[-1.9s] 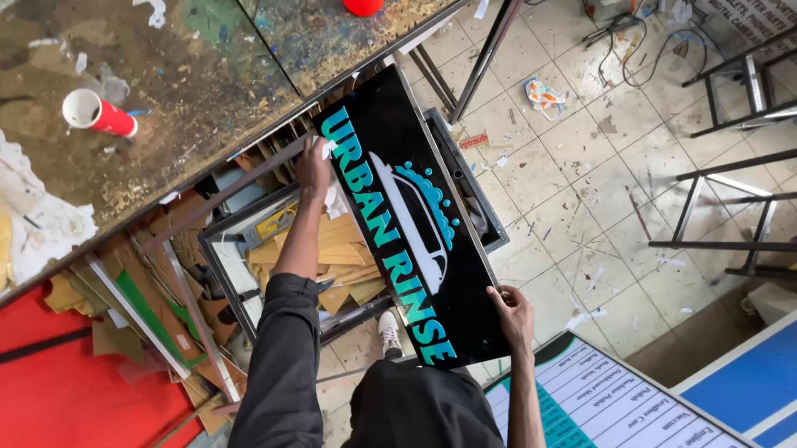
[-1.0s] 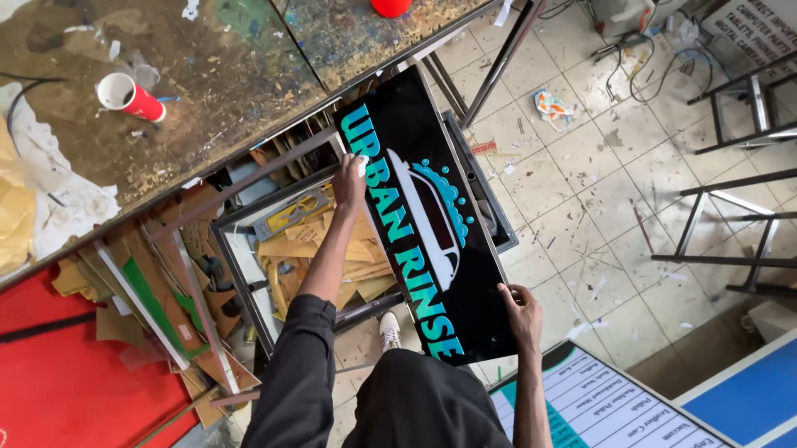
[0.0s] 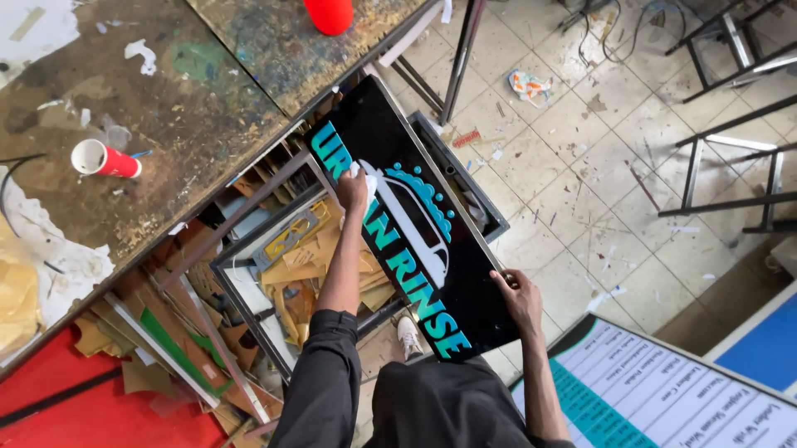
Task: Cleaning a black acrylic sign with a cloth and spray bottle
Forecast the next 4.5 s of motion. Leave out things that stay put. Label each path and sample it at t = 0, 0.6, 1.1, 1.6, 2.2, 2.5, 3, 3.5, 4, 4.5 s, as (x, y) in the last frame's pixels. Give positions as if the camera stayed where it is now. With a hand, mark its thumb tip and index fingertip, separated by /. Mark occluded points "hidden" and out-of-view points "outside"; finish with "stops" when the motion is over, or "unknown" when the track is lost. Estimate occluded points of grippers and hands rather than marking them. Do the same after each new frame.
white cloth: (366, 182) (362, 178) (371, 179) (396, 230) (429, 283) (406, 266) (343, 172) (390, 204) (395, 255) (400, 277)
left hand: (362, 167)/(356, 168) (360, 159)/(352, 163) (365, 168)/(359, 167) (396, 215)/(391, 213) (432, 272)/(429, 269) (408, 261)/(399, 263) (347, 169)/(338, 167) (382, 212)/(392, 199) (415, 268)/(428, 265) (430, 281)/(437, 279)

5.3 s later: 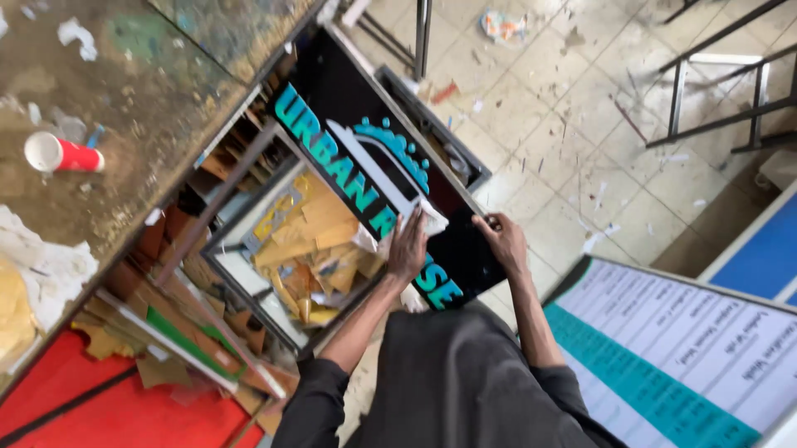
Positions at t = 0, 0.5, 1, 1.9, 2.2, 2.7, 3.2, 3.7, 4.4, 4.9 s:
white cloth: (422, 223) (418, 221) (393, 247) (417, 224) (415, 215) (375, 152) (366, 148) (383, 165) (364, 151) (383, 165)
left hand: (427, 231)/(426, 210) (413, 226)/(415, 208) (429, 251)/(427, 237) (421, 220)/(426, 215) (418, 212)/(423, 206) (388, 167)/(370, 148) (387, 165)/(377, 157) (386, 170)/(383, 168) (370, 154)/(366, 142) (385, 175)/(386, 165)

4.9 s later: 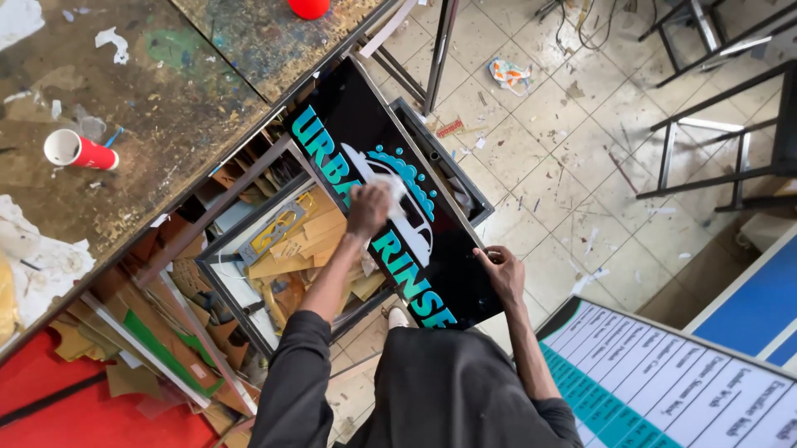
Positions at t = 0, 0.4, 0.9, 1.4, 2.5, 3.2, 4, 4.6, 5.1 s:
white cloth: (389, 189) (391, 189) (399, 200) (355, 154) (348, 156) (351, 159) (322, 154) (339, 172) (405, 245)
left hand: (390, 199)/(391, 190) (398, 196)/(396, 190) (394, 200)/(398, 199) (358, 159)/(354, 152) (355, 155)/(347, 155) (360, 151)/(351, 151) (323, 151)/(315, 150) (351, 184)/(354, 176) (416, 257)/(420, 258)

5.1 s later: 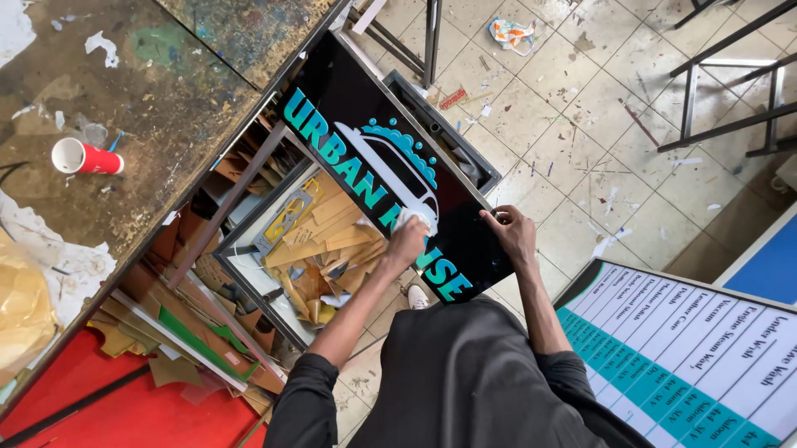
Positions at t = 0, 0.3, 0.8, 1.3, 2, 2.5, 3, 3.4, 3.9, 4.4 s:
white cloth: (412, 220) (425, 236) (412, 233) (379, 199) (382, 212) (365, 202) (366, 223) (382, 199) (385, 199) (344, 168)
left hand: (424, 231)/(429, 232) (432, 241)/(435, 242) (432, 232)/(433, 232) (373, 184)/(375, 169) (373, 179)/(378, 178) (358, 180)/(360, 174) (350, 200)/(351, 197) (380, 182)/(380, 172) (382, 189)/(383, 183) (339, 166)/(331, 152)

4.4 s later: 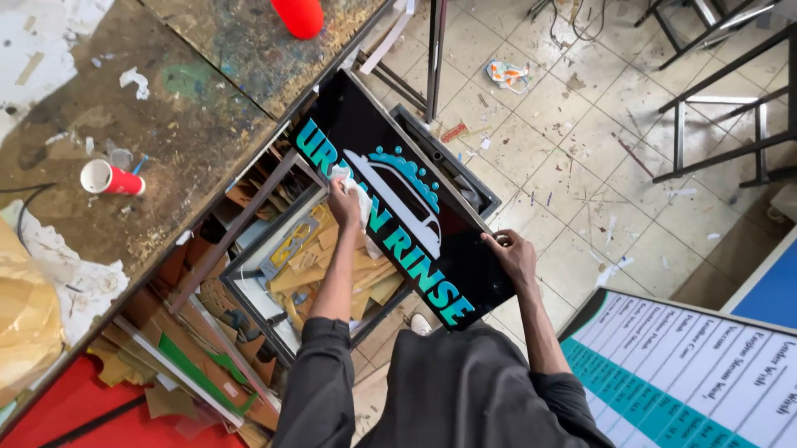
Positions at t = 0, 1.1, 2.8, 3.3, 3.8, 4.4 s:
white cloth: (354, 190) (320, 149) (390, 314) (342, 266) (335, 280) (352, 288)
red spray bottle: (298, 17) (298, 17) outside (399, 300) (401, 359) (400, 372)
black acrylic Urban Rinse sign: (398, 205) (399, 199) (401, 185) stops
left hand: (349, 188)/(342, 175) (348, 167)/(335, 147) (376, 307)/(379, 292) (309, 265)/(323, 258) (341, 277)/(346, 269) (327, 283)/(356, 281)
right hand: (480, 235)/(493, 235) (482, 235)/(494, 235) outside (360, 237)/(368, 254) (336, 304)/(365, 301) (346, 323)/(368, 340)

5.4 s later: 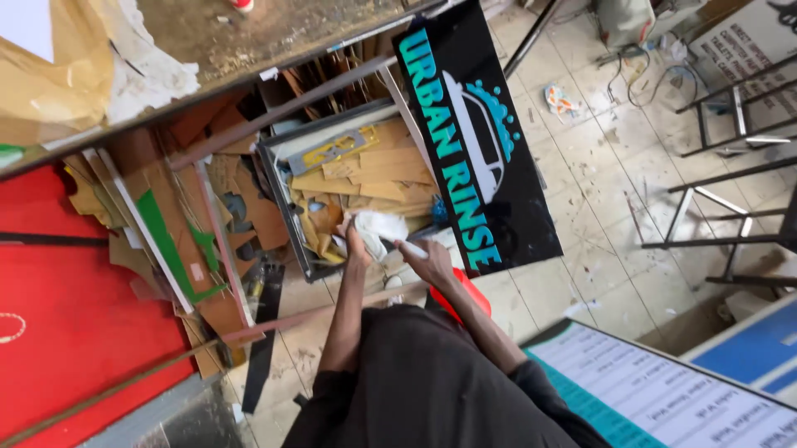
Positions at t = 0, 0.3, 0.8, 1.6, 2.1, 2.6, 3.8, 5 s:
left hand: (358, 204)/(373, 204) (348, 209)/(356, 206) (381, 214)/(390, 219) (372, 206)/(389, 207) (384, 214)/(384, 219) (390, 224)/(386, 210) (390, 215)/(393, 213) (386, 217)/(392, 209)
right hand: (393, 240)/(406, 262) (409, 236)/(415, 257) (408, 245)/(414, 264) (405, 240)/(417, 261) (408, 242)/(415, 260) stops

